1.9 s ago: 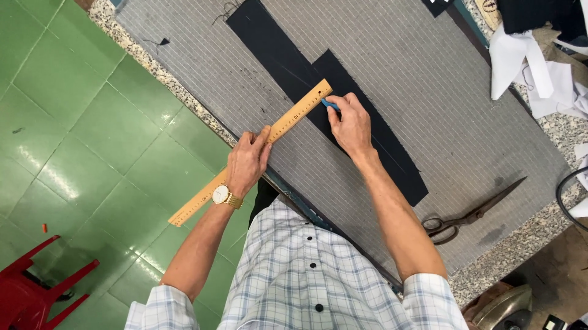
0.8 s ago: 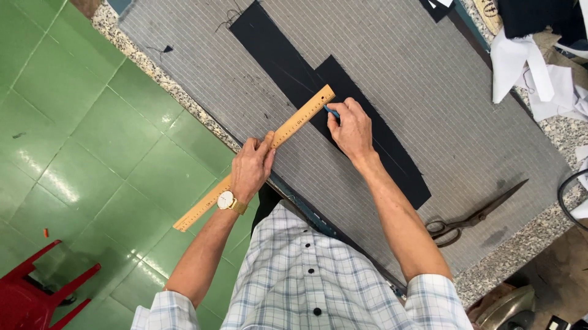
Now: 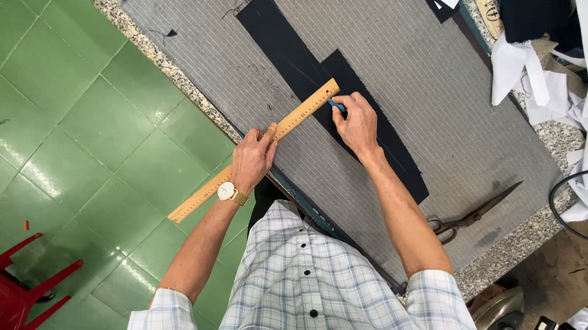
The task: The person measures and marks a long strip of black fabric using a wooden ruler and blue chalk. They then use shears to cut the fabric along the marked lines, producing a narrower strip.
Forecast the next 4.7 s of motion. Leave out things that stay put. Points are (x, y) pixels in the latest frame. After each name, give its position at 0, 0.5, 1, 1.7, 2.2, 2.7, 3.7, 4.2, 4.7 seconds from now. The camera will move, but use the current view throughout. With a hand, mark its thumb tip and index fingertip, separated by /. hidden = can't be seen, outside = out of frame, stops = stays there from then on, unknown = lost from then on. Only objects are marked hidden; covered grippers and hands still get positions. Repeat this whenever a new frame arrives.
wooden ruler: (254, 150) (255, 152) (258, 121) (305, 119) (312, 198) (311, 204) (310, 203) (308, 201) (288, 103)
blue tailor's chalk: (337, 105) (380, 143) (445, 225) (435, 214) (419, 198) (409, 196) (388, 166) (409, 168) (415, 205)
left hand: (275, 142)/(275, 127) (275, 144)/(275, 128) (264, 127)/(260, 117) (301, 113)/(297, 107) (323, 197)/(324, 180) (325, 200)/(326, 181) (324, 199)/(325, 181) (324, 197)/(324, 180) (279, 101)/(274, 100)
right hand: (336, 109)/(334, 101) (377, 147)/(376, 138) (442, 228)/(448, 219) (433, 218)/(438, 209) (417, 201)/(419, 193) (407, 198)/(408, 190) (387, 169)/(386, 164) (406, 168)/(406, 163) (407, 204)/(410, 200)

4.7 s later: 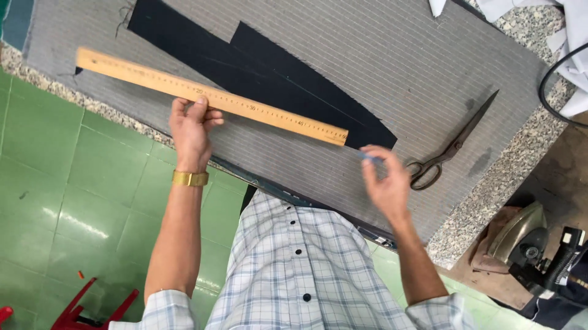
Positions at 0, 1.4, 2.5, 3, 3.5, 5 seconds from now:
wooden ruler: (212, 97) (236, 83) (234, 77) (235, 79) stops
blue tailor's chalk: (370, 158) (322, 162) (326, 160) stops
left hand: (201, 99)/(197, 99) (225, 80)/(192, 57) (234, 79)/(200, 55) stops
right hand: (363, 159)/(364, 154) (321, 167)/(321, 163) (323, 162)/(323, 158) stops

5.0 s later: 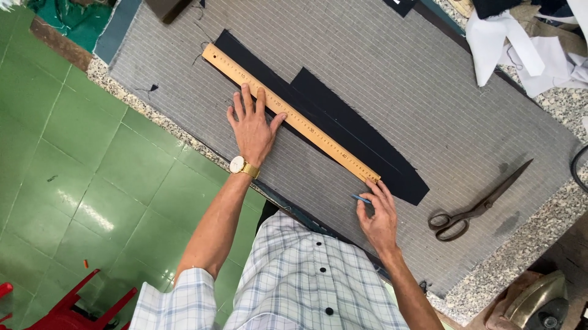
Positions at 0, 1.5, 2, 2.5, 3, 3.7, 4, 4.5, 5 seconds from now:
wooden ruler: (291, 116) (291, 113) (292, 112) (296, 114) (292, 111) (360, 67) (372, 71) stops
blue tailor's chalk: (362, 199) (260, 65) (222, 42) (244, 63) (398, 187) (464, 162) stops
long black fabric strip: (320, 119) (320, 119) (320, 119) (320, 119) (320, 119) (320, 119) (320, 119) (324, 123) (332, 128)
left hand: (287, 114)/(262, 90) (297, 120)/(262, 89) (295, 119)/(263, 93) (297, 120)/(266, 100) (300, 120)/(263, 90) (379, 57)/(342, 26) (315, 38)/(307, 18) (234, 65)/(217, 53) (224, 74)/(219, 70)
right hand: (359, 202)/(359, 197) (259, 69)/(257, 61) (224, 47)/(218, 38) (246, 68)/(240, 61) (400, 194)/(395, 187) (468, 168)/(472, 163) (470, 176)/(481, 172) (411, 182)/(430, 182) (427, 183)/(433, 183)

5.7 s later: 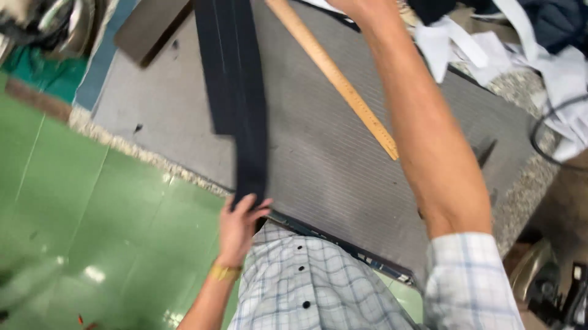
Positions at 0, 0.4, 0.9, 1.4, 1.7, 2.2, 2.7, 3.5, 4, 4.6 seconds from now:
long black fabric strip: (235, 81) (276, 109) (295, 120) stops
large metal shears: (483, 158) (483, 158) (483, 158) (475, 196) (437, 228) (363, 211) (350, 196) (343, 189) (335, 183) (325, 170)
left hand: (254, 197)/(250, 195) (361, 188)/(358, 190) (343, 203)/(339, 196) (313, 190)/(306, 175) (313, 193)/(304, 176) (312, 188)/(309, 173) stops
right hand: (340, 35)/(345, 31) (404, 180)/(405, 167) (431, 219)/(446, 208) (461, 225)/(476, 210) (449, 263)/(425, 240) (379, 234)/(372, 228) (364, 221)/(358, 209) (358, 215)/(354, 206) (348, 209)/(345, 200) (336, 195)/(335, 189)

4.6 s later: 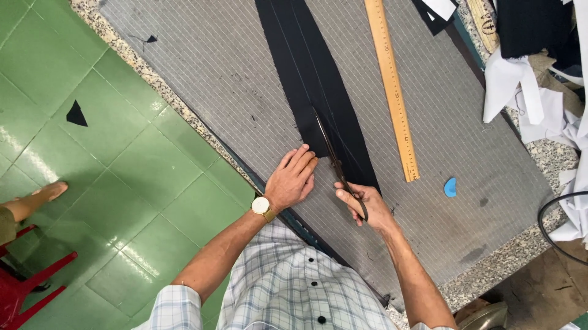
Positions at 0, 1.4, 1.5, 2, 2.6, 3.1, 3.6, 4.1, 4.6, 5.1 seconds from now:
large metal shears: (336, 163) (323, 126) (322, 123) (316, 110) (308, 91) (302, 76) (380, 198) (398, 268) (394, 264) (415, 280)
black fabric offcut: hidden hidden hidden hidden hidden (287, 80) (291, 83) (269, 14) hidden hidden
left hand: (314, 175)/(317, 158) (313, 175)/(317, 159) (313, 175)/(317, 159) (313, 175)/(317, 160) (313, 175)/(317, 159) (313, 174)/(317, 159) (303, 147)/(309, 144) (319, 142)/(316, 106) (371, 255)/(372, 220) (350, 242)/(349, 213)
right hand: (338, 192)/(337, 186) (324, 152)/(324, 155) (322, 149)/(323, 153) (316, 135)/(319, 141) (309, 112)/(313, 128) (300, 100)/(303, 109) (383, 226)/(369, 214) (384, 292)/(381, 274) (394, 294)/(386, 277) (410, 307)/(399, 291)

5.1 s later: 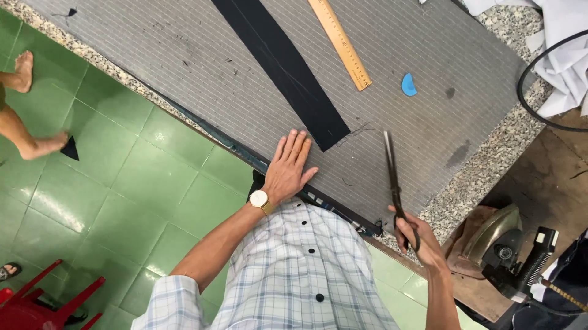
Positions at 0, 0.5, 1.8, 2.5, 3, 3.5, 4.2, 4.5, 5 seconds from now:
wooden ruler: (322, 11) (322, 11) (322, 11) (322, 11) (322, 11) (322, 11) (322, 11) (322, 11) (322, 24)
large metal shears: (396, 191) (367, 189) (363, 178) (362, 176) (362, 176) (363, 177) (363, 183) (366, 187) (433, 169)
left hand: (319, 169)/(311, 139) (326, 175)/(326, 149) (325, 174)/(326, 149) (325, 174)/(326, 149) (325, 174)/(326, 149) (325, 175)/(326, 149) (327, 171)/(325, 149) (348, 59)/(326, 33) (332, 4)/outside
right hand: (398, 220)/(388, 212) (379, 219)/(374, 210) (373, 208)/(375, 198) (372, 209)/(371, 198) (372, 210)/(370, 198) (372, 209)/(371, 199) (374, 212)/(371, 203) (375, 216)/(374, 203) (420, 194)/(422, 188)

